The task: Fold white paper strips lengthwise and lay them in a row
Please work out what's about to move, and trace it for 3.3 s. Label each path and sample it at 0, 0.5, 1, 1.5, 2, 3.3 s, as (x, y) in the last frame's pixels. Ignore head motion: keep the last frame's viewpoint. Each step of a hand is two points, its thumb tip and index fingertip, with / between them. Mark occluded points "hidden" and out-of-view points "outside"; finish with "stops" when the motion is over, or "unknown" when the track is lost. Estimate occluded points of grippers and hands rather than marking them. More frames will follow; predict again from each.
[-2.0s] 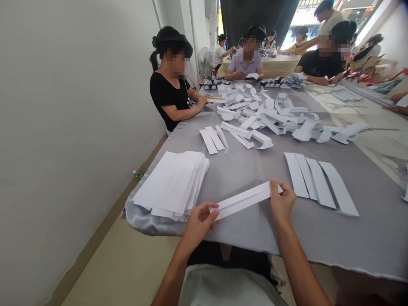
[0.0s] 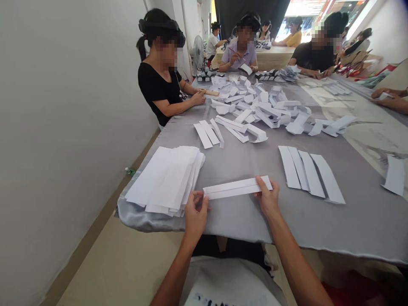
left hand: (208, 196)/(203, 195) (213, 198)/(212, 196) (214, 200)/(212, 191) (214, 200)/(210, 190) (214, 202)/(209, 190) (222, 211)/(220, 224)
right hand: (257, 177)/(255, 181) (255, 177)/(253, 182) (256, 176)/(254, 183) (249, 177)/(251, 187) (239, 186)/(242, 194) (232, 206)/(226, 199)

